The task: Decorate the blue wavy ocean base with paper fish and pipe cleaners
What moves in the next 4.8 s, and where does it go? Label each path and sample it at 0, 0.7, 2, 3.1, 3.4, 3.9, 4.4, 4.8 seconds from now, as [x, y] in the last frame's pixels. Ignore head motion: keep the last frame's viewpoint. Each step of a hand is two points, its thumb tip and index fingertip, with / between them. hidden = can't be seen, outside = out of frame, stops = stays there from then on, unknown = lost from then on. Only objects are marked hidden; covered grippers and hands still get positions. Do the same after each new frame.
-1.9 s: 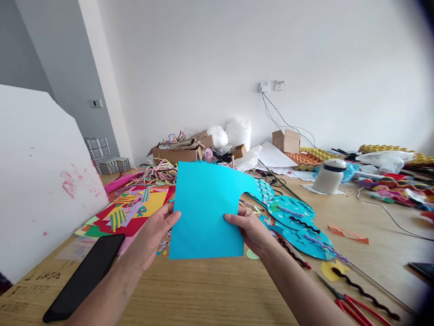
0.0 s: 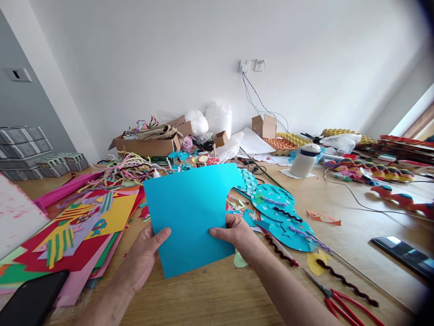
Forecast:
blue paper sheet with glued-on disc: [191, 217] [176, 191] [179, 193] [177, 203] [179, 204] [176, 205] [202, 172] [144, 215]
left hand: [172, 226]/[174, 209] [171, 223]/[167, 208] [182, 233]/[180, 215] [168, 223]/[165, 208] [166, 222]/[162, 207] [163, 219]/[160, 204] [159, 221]/[160, 212] [162, 222]/[180, 212]
right hand: [211, 231]/[206, 224] [206, 230]/[202, 217] [202, 237]/[198, 213] [213, 222]/[209, 205] [215, 220]/[215, 202] [209, 228]/[207, 207] [223, 211]/[221, 204] [207, 237]/[196, 234]

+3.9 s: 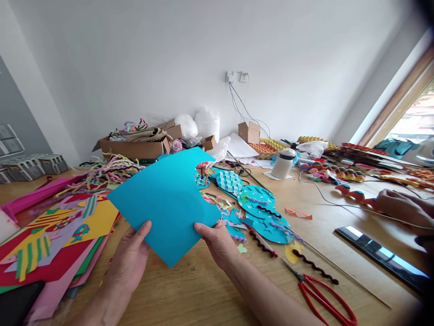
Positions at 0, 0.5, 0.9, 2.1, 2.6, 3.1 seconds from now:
blue paper sheet with glued-on disc: [166, 204] [191, 173] [132, 215] [99, 240] [81, 242] [131, 196]
left hand: [152, 218]/[149, 204] [149, 219]/[150, 212] [153, 218]/[170, 210] [143, 263]/[146, 226] [141, 252]/[136, 247] [149, 244]/[147, 238]
right hand: [197, 225]/[195, 206] [210, 208]/[209, 202] [195, 232]/[185, 230] [191, 236]/[188, 222] [193, 239]/[188, 221] [222, 236]/[214, 220]

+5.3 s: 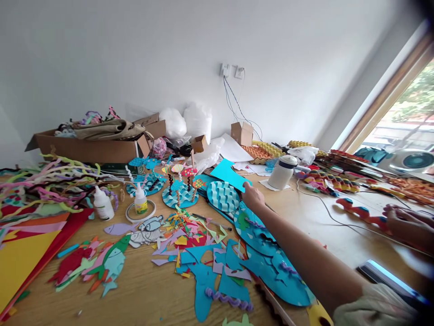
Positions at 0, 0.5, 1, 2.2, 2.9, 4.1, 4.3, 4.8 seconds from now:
round blue wavy ocean base: [223, 197] [222, 195] [241, 219] outside outside hidden hidden hidden
green paper fish on purple pipe cleaner: [239, 321] [239, 321] [239, 321] [239, 321] outside [261, 317] [270, 316] outside
right hand: [240, 192]/[242, 188] [232, 189]/[233, 188] [251, 201]/[250, 202] outside outside outside outside unknown

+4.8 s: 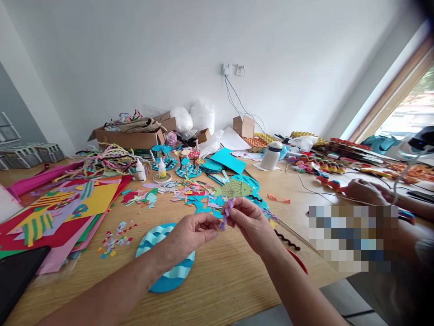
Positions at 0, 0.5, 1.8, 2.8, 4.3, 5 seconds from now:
green paper fish on purple pipe cleaner: [231, 201] [187, 209] [164, 231] [153, 237] [167, 216] [158, 218]
left hand: [217, 231]/[224, 228] [185, 230]/[184, 229] [161, 245]/[159, 243] [148, 248]/[147, 245] [138, 282]/[149, 260] [133, 252]/[146, 246]
right hand: [229, 209]/[228, 210] [176, 228]/[181, 224] [162, 242]/[162, 247] [151, 244]/[151, 249] [167, 231]/[168, 234] [157, 232]/[158, 227]

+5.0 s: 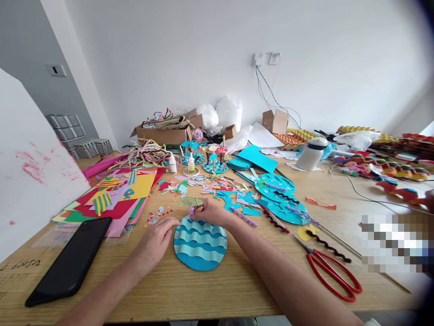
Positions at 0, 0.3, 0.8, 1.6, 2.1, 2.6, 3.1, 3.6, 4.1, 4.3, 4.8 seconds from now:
blue paper fish on purple pipe cleaner: [239, 214] [239, 214] [239, 214] [239, 214] [238, 211] [240, 204] [234, 204] [217, 205] [216, 210] stops
left hand: [175, 232]/[184, 228] [182, 222]/[188, 221] [185, 219]/[193, 220] [187, 224]/[196, 216] stops
right hand: [191, 219]/[192, 215] [191, 220]/[190, 215] [192, 220]/[189, 219] [192, 220]/[190, 217] [239, 212]/[242, 213] [247, 211]/[244, 215] [230, 211]/[231, 215] [211, 213]/[213, 215] [211, 216]/[214, 218] [211, 217]/[214, 216] [213, 221]/[213, 216]

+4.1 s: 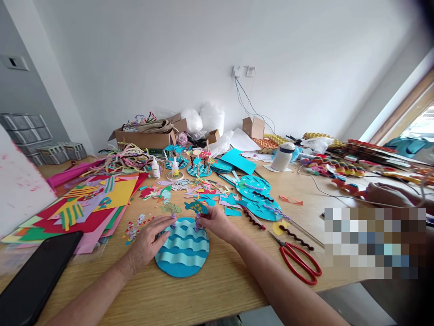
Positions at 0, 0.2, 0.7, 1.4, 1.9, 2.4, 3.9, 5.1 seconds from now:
green paper fish on purple pipe cleaner: [172, 213] [173, 212] [172, 213] [172, 212] [171, 215] [181, 214] [191, 215] [181, 215]
blue paper fish on purple pipe cleaner: [197, 213] [198, 213] [198, 213] [200, 212] [210, 209] [207, 217] [210, 209] [219, 212]
left hand: [170, 231]/[179, 221] [170, 231]/[179, 222] [171, 231]/[179, 222] [171, 231]/[178, 222] [172, 234]/[181, 223] [177, 234]/[187, 225] [184, 232]/[193, 225] [180, 236]/[188, 226]
right hand: [194, 220]/[197, 221] [194, 221]/[196, 220] [195, 224]/[196, 219] [198, 223]/[197, 224] [208, 223]/[208, 224] [207, 221]/[207, 224] [208, 225]/[209, 225] [254, 193]/[256, 190]

